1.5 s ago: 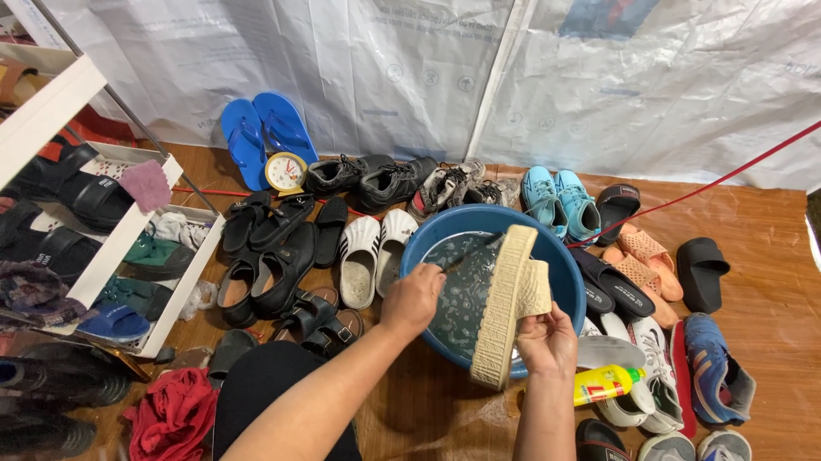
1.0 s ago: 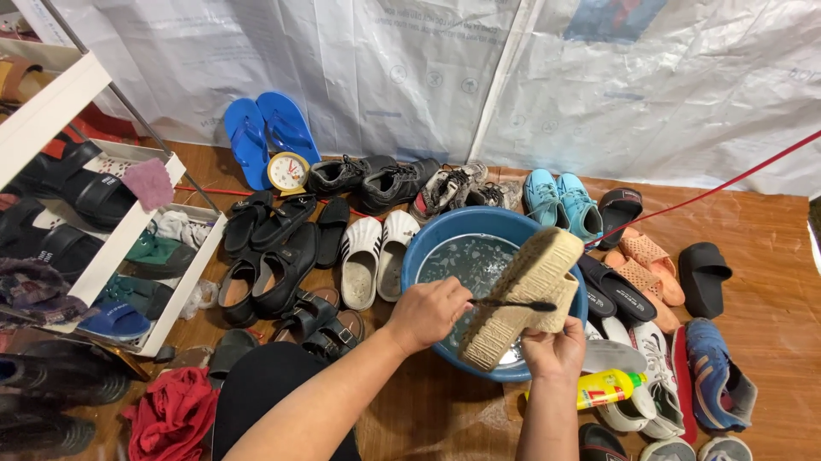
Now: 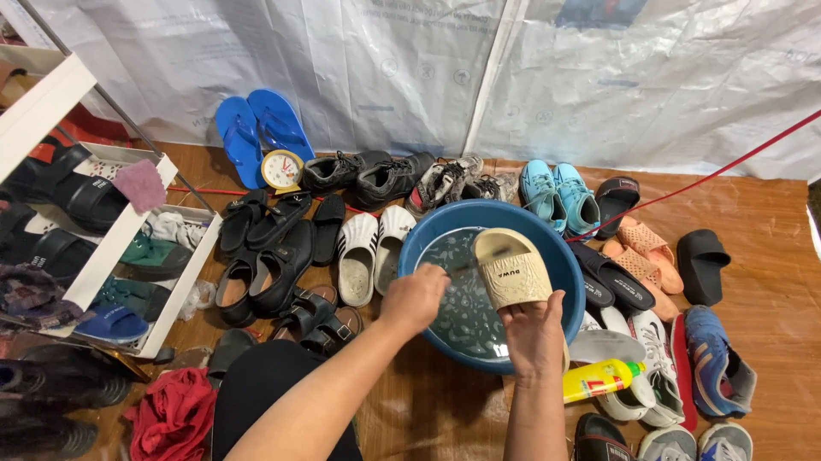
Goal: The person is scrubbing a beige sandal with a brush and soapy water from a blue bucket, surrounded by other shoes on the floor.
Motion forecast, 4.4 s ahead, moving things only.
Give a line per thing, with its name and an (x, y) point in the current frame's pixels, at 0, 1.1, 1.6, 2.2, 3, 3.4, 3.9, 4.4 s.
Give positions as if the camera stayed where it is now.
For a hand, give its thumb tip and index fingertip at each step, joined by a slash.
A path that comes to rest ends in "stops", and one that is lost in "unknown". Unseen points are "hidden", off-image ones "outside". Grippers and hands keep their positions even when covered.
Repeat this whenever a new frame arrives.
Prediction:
beige slide sandal: (514, 277) (445, 259) (439, 246) (439, 249) (457, 263) (473, 272) (498, 273) (507, 272)
black toothbrush: (462, 268) (430, 213) (409, 207) (429, 205) (472, 238) (473, 244) (449, 265) (459, 265)
left hand: (444, 277)/(437, 283) (434, 257)/(421, 247) (418, 243)/(403, 248) (429, 246)/(413, 250) (454, 276)/(442, 273) (460, 272)/(453, 259) (431, 278)/(423, 275) (442, 283)/(438, 283)
right hand: (566, 293)/(520, 277) (538, 283)/(528, 289) (497, 340)/(497, 337) (513, 284)/(518, 283) (483, 283)/(482, 275) (489, 290)/(492, 278) (521, 297)/(525, 283) (537, 296)/(538, 285)

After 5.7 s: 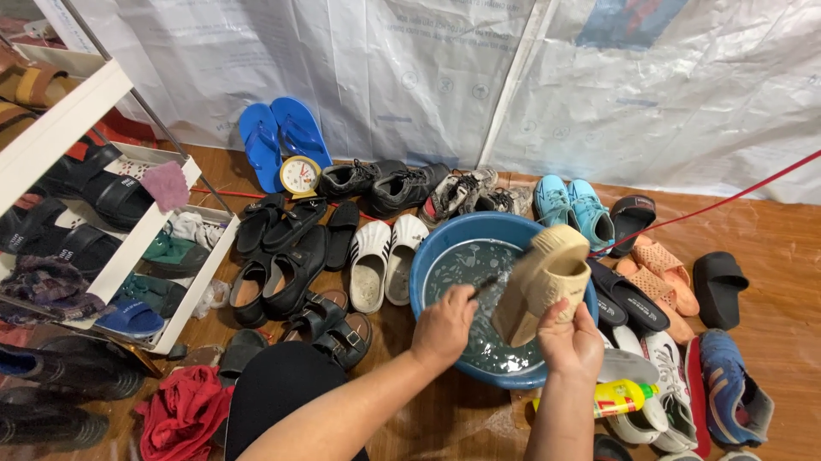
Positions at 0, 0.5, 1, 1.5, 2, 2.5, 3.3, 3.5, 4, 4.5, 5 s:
beige slide sandal: (544, 283) (572, 287) (587, 293) (548, 288) (551, 294) (553, 293) (547, 279) (541, 275) (546, 281) (565, 282) (567, 282)
black toothbrush: (486, 284) (495, 299) (498, 334) (479, 259) (478, 258) (466, 263) (473, 272) (476, 251) (491, 269) (497, 293) (506, 304)
left hand: (472, 299)/(471, 296) (475, 321)/(470, 316) (468, 357)/(466, 356) (459, 284)/(459, 276) (462, 301)/(458, 272) (449, 286)/(446, 293) (458, 296)/(458, 290) (460, 289)/(464, 276) (470, 304)/(475, 296) (477, 322)/(479, 316) (488, 336)/(494, 331)
right hand: (581, 303)/(566, 286) (614, 311)/(605, 293) (626, 315)/(617, 295) (551, 298)/(551, 292) (504, 303)/(503, 290) (517, 300)/(521, 281) (559, 297)/(559, 275) (564, 294)/(558, 273) (587, 299)/(573, 275) (613, 305)/(605, 280) (611, 306)/(604, 282)

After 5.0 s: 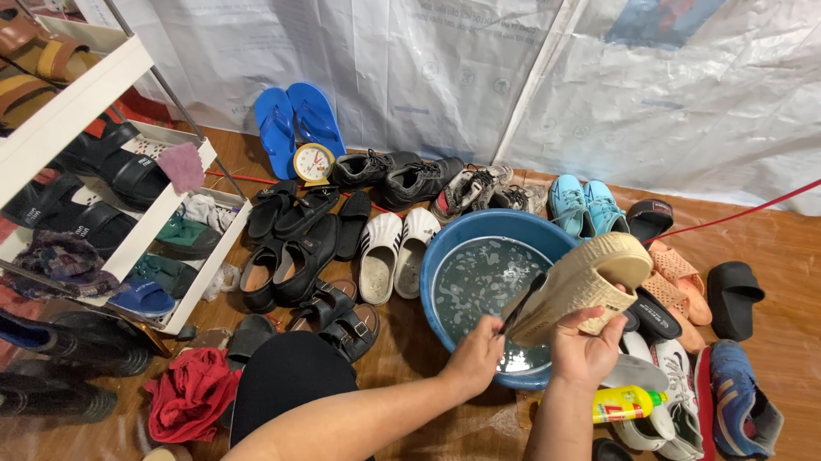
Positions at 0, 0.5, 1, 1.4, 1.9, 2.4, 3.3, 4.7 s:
beige slide sandal: (581, 287) (556, 282) (537, 286) (533, 280) (463, 273) (433, 262) (407, 253) (408, 217)
black toothbrush: (518, 306) (520, 285) (522, 297) (453, 265) (375, 223) (384, 243) (364, 245) (546, 246)
left hand: (499, 338)/(504, 333) (494, 307)/(494, 299) (487, 307)/(481, 307) (449, 282)/(453, 263) (372, 269)/(380, 261) (378, 282)/(374, 294) (384, 273)/(388, 285) (392, 265)/(392, 256)
right hand: (626, 313)/(620, 289) (630, 320)/(579, 270) (606, 317)/(542, 276) (580, 301)/(562, 267) (480, 271)/(476, 265) (407, 295)/(413, 290) (381, 308)/(389, 270) (533, 287)/(531, 284)

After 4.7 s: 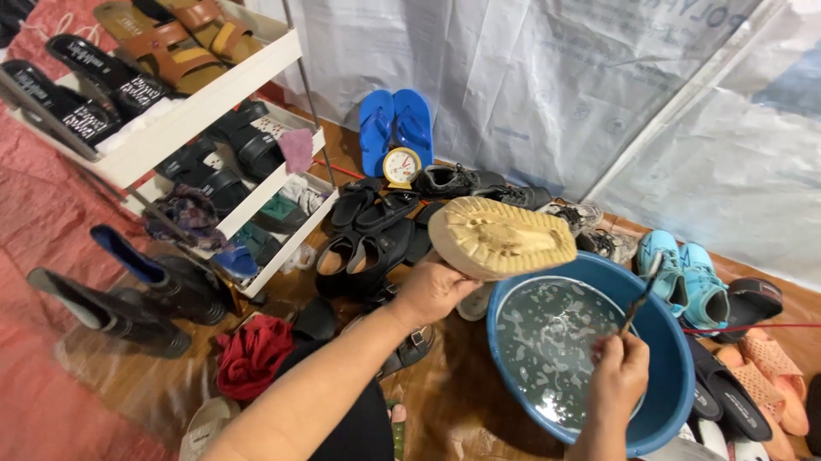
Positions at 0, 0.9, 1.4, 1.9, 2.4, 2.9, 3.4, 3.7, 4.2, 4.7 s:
beige slide sandal: (502, 239) (515, 270) (501, 294) (490, 305) (487, 303) (484, 308) (483, 309) (482, 308) (479, 304) (479, 301)
black toothbrush: (639, 301) (585, 332) (558, 343) (545, 338) (584, 406) (519, 326) (528, 336) (542, 341) (565, 347) (524, 338)
left hand: (475, 284)/(476, 274) (483, 303)/(491, 292) (468, 323)/(470, 315) (463, 339)/(449, 326) (458, 333)/(461, 315) (443, 329)/(433, 323) (439, 328)/(431, 324) (435, 329)/(430, 322) (445, 334)/(435, 320) (442, 328)/(433, 321)
right hand: (615, 340)/(612, 336) (600, 365)/(600, 360) (578, 368)/(581, 362) (569, 361)/(572, 358) (603, 414)/(594, 417) (547, 346)/(543, 331) (551, 351)/(550, 340) (565, 364)/(565, 355) (584, 376)/(585, 368) (543, 362)/(543, 354)

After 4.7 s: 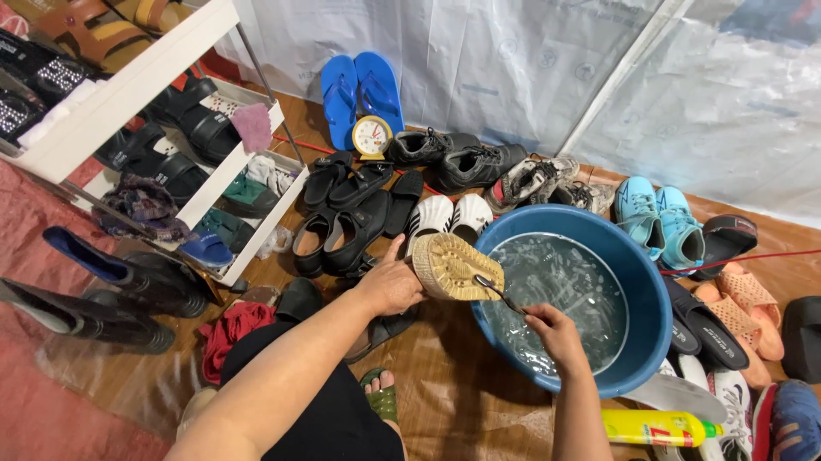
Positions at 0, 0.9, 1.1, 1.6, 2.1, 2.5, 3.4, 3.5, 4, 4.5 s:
black toothbrush: (505, 300) (522, 307) (514, 302) (487, 286) (491, 287) (556, 316) (519, 297) (498, 292) (496, 292) (571, 349)
left hand: (422, 298)/(414, 292) (430, 300)/(419, 295) (421, 298)/(430, 280) (420, 303)/(409, 295) (417, 304)/(409, 292) (417, 306)/(405, 295) (415, 305)/(404, 297) (415, 306)/(406, 295) stops
right hand: (525, 320)/(525, 312) (536, 325)/(539, 321) (578, 352)/(573, 352) (511, 305)/(512, 294) (515, 301)/(513, 291) (579, 331)/(576, 326) (548, 308)/(545, 302) (531, 295)/(526, 292) (524, 299)/(522, 289) (598, 349)/(593, 351)

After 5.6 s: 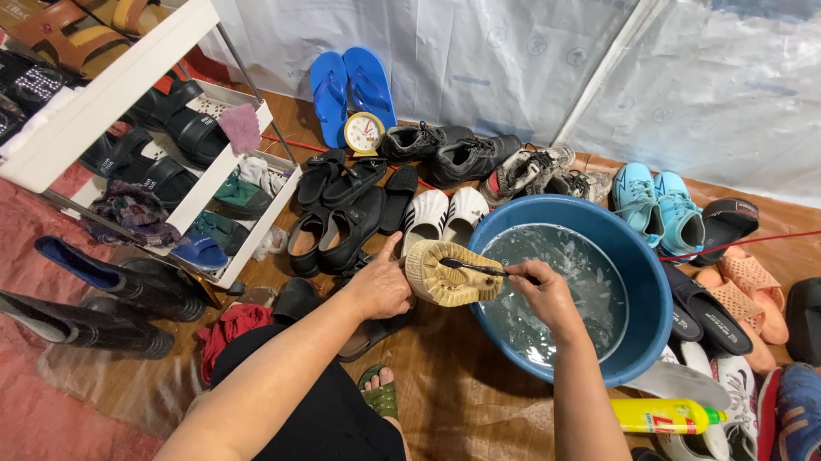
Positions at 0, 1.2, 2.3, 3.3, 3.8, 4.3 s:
black toothbrush: (484, 269) (482, 268) (481, 300) (509, 294) (547, 293) (495, 289)
right hand: (509, 280)/(509, 272) (508, 281)/(510, 273) (513, 319)/(515, 314) (532, 312)/(535, 308) (568, 314)/(571, 311) (517, 301)/(519, 294)

